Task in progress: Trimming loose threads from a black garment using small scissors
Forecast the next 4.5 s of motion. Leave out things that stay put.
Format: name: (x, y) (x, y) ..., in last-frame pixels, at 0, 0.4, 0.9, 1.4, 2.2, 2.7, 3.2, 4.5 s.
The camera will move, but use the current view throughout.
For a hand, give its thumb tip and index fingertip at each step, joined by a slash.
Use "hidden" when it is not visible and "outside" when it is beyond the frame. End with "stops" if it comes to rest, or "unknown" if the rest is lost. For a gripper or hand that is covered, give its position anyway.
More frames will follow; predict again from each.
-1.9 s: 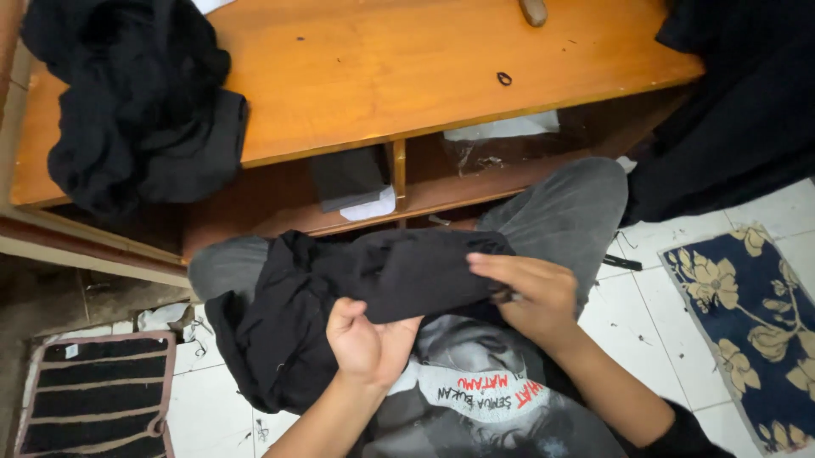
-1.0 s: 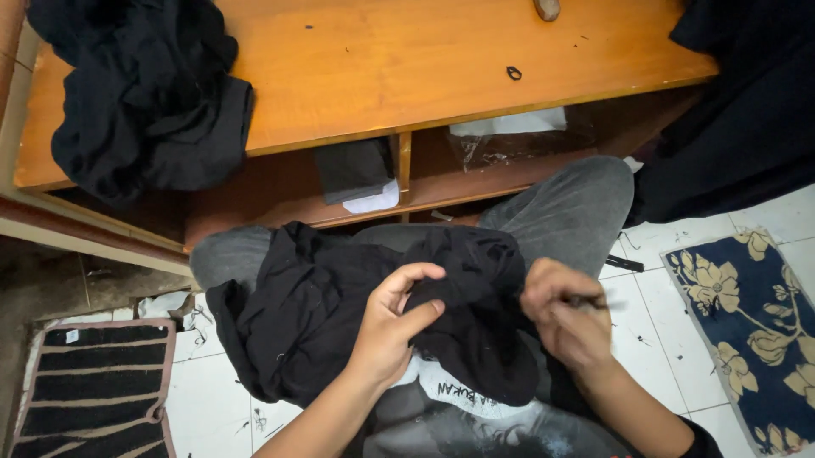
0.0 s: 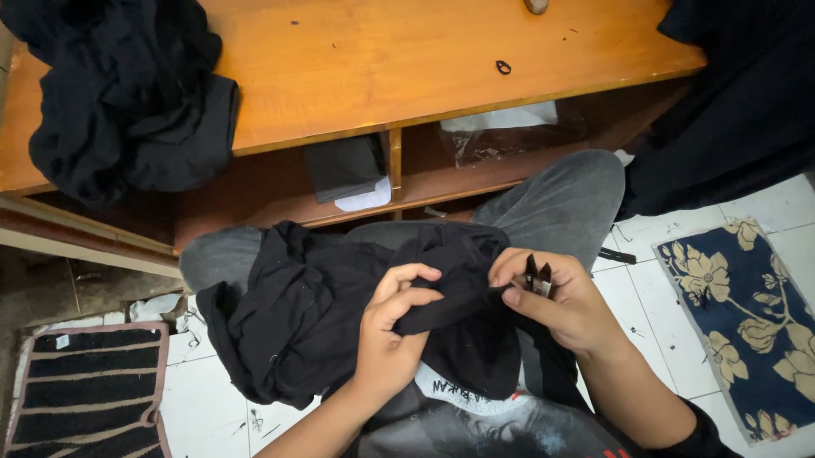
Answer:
black garment: (357, 305) (353, 299) (353, 295) (353, 297) (353, 294) (358, 289) stops
small thread snips: (537, 279) (537, 268) (536, 265) (518, 315) (506, 297) (494, 309) stops
left hand: (438, 304)/(446, 303) (411, 346)/(434, 314) (398, 325)/(387, 313) (446, 324)/(411, 328) (441, 306)/(398, 327) (431, 302)/(398, 331) (435, 305)/(402, 331) (438, 307)/(407, 333)
right hand: (502, 293)/(498, 291) (496, 291)/(496, 276) (496, 285)/(495, 276) (467, 307)/(478, 306) (529, 327)/(493, 271) (504, 311)/(501, 296) (500, 312)/(498, 300) (497, 314)/(498, 301)

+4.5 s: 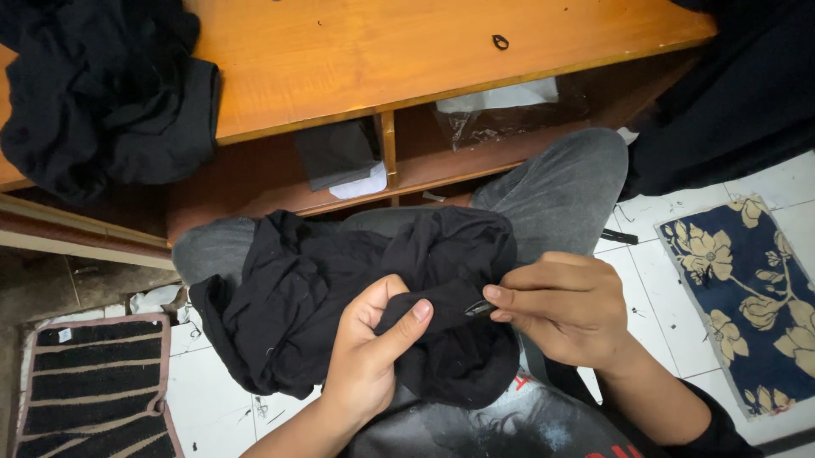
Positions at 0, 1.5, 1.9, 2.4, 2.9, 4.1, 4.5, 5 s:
small thread snips: (483, 308) (471, 308) (473, 309) (467, 312) (468, 310) (467, 311) (460, 312) (469, 314)
left hand: (429, 302)/(398, 330) (453, 326)/(414, 326) stops
right hand: (490, 308)/(491, 296) (482, 310)/(480, 298) (483, 308)/(484, 302) (478, 312)/(477, 303) (479, 309)/(481, 302) (476, 310)/(478, 304) (472, 315)/(469, 303) (479, 313)/(481, 310)

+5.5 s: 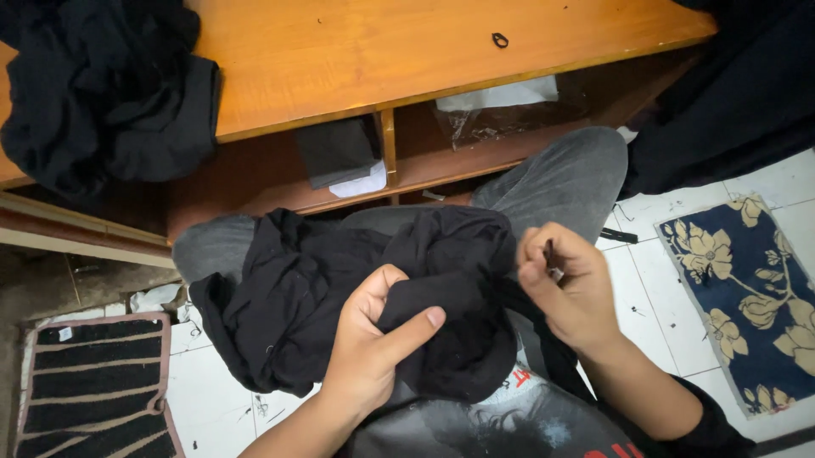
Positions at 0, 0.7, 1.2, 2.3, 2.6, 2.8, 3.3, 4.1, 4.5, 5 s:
black garment: (344, 285) (410, 273) (401, 274) (402, 276) (397, 275) (391, 278) (328, 277) (385, 285) (362, 280) (360, 272)
small thread snips: (551, 260) (616, 230) (632, 225) (613, 248) (609, 255) (617, 248) (532, 271) (542, 232) (488, 270) (559, 238)
left hand: (440, 311)/(405, 313) (382, 296)/(356, 278) (362, 295)/(358, 283) (389, 307)/(374, 283) (374, 297)/(355, 275) (360, 282)/(338, 265) (461, 303)/(447, 281) (363, 275)/(351, 299) (276, 260)/(280, 240) (233, 254)/(247, 234)
right hand: (523, 264)/(542, 274) (549, 234)/(586, 249) (566, 231)/(600, 248) (530, 264)/(591, 260) (531, 266)/(585, 266) (530, 267)/(585, 266) (464, 293)/(514, 289) (489, 263)/(526, 264) (455, 296)/(463, 281) (495, 264)/(545, 268)

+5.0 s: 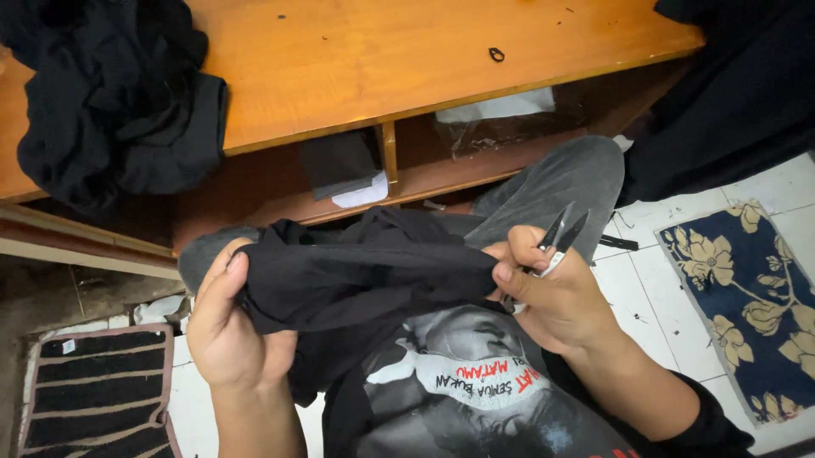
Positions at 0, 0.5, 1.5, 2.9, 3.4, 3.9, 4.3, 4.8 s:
black garment: (363, 280) (362, 280) (372, 268) (197, 330) (319, 317) (334, 182) (302, 191) (331, 269)
small thread snips: (555, 244) (562, 249) (598, 236) (363, 241) (772, 209) (556, 221) (472, 226) (513, 216)
left hand: (241, 263)/(254, 245) (254, 250)/(266, 246) (314, 296)/(284, 235) unknown
right hand: (494, 270)/(543, 273) (495, 280)/(554, 279) (512, 264)/(571, 261) (367, 246)/(374, 246) (677, 177)/(704, 198) (535, 57)/(538, 40) (448, 238)/(472, 244) (476, 226)/(490, 229)

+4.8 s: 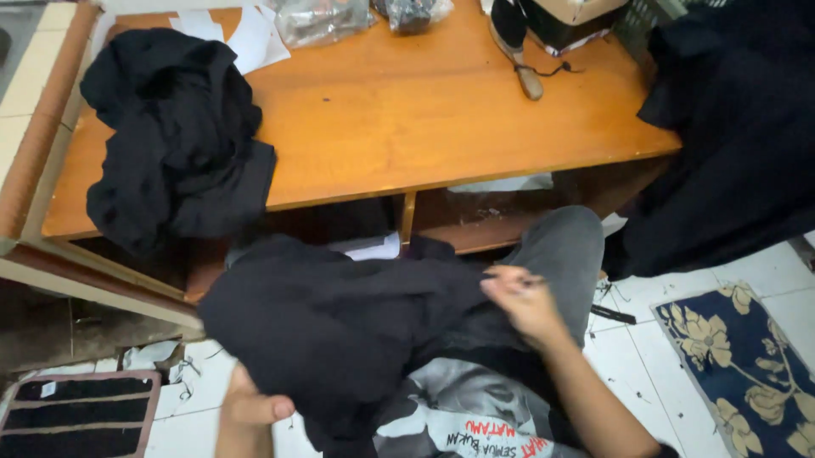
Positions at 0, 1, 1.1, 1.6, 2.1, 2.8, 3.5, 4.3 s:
black garment: (357, 318) (421, 296) (418, 293) (441, 315) (433, 329) (437, 320) (439, 318) (424, 309)
small thread snips: (525, 281) (463, 322) (529, 291) (692, 293) (674, 304) (670, 315) (744, 256) (637, 259)
left hand: (279, 379)/(274, 335) (398, 307)/(371, 263) (385, 300)/(353, 258) (346, 295)/(351, 312) (325, 345)/(283, 379) (314, 341)/(290, 364) (392, 383)/(397, 339) (413, 359)/(398, 361)
right hand: (490, 287)/(503, 291) (451, 322)/(475, 326) (485, 298)/(504, 309) (598, 306)/(667, 310) (593, 302)/(644, 326) (592, 303)/(636, 326) (706, 234)/(724, 258) (574, 256)/(611, 280)

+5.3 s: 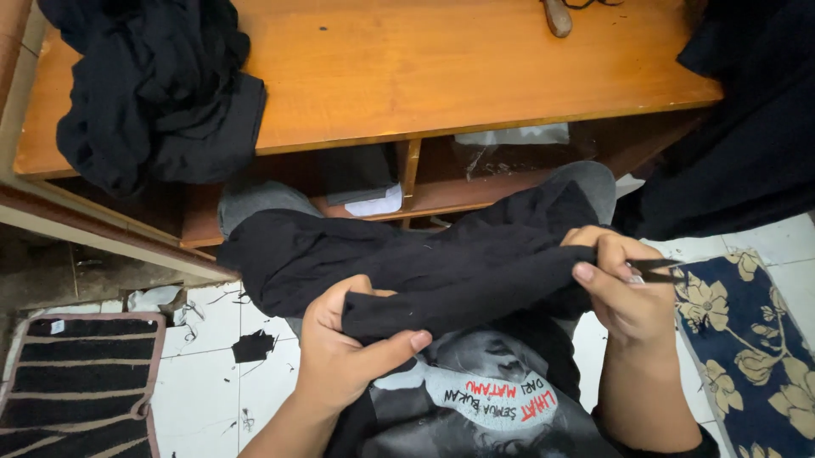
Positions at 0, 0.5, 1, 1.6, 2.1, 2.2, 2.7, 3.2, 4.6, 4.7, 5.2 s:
black garment: (420, 270) (430, 273) (436, 270) (446, 268) (452, 270) (452, 272) (447, 269) (441, 272) (438, 268) stops
small thread snips: (647, 271) (597, 363) (572, 380) (520, 326) (545, 294) (550, 296) (528, 333) (502, 302) (487, 309) (485, 313) (477, 318)
left hand: (428, 334)/(360, 332) (446, 333)/(403, 336) (450, 337)/(412, 335) (432, 325)/(415, 285) (452, 325)/(454, 302) (445, 326)/(448, 320) (415, 306)/(452, 305) (396, 285)/(455, 289) (439, 332)/(457, 310) (470, 349)/(469, 323) (468, 334)/(431, 364)
right hand: (575, 270)/(626, 284) (504, 319)/(567, 342) (498, 331)/(549, 357) (520, 352)/(511, 293) (501, 296)/(506, 306) (507, 292)/(515, 308) (535, 345)/(516, 299) (496, 314)/(497, 278) (495, 308)/(494, 302) (492, 310)/(493, 304) (486, 321)/(488, 305)

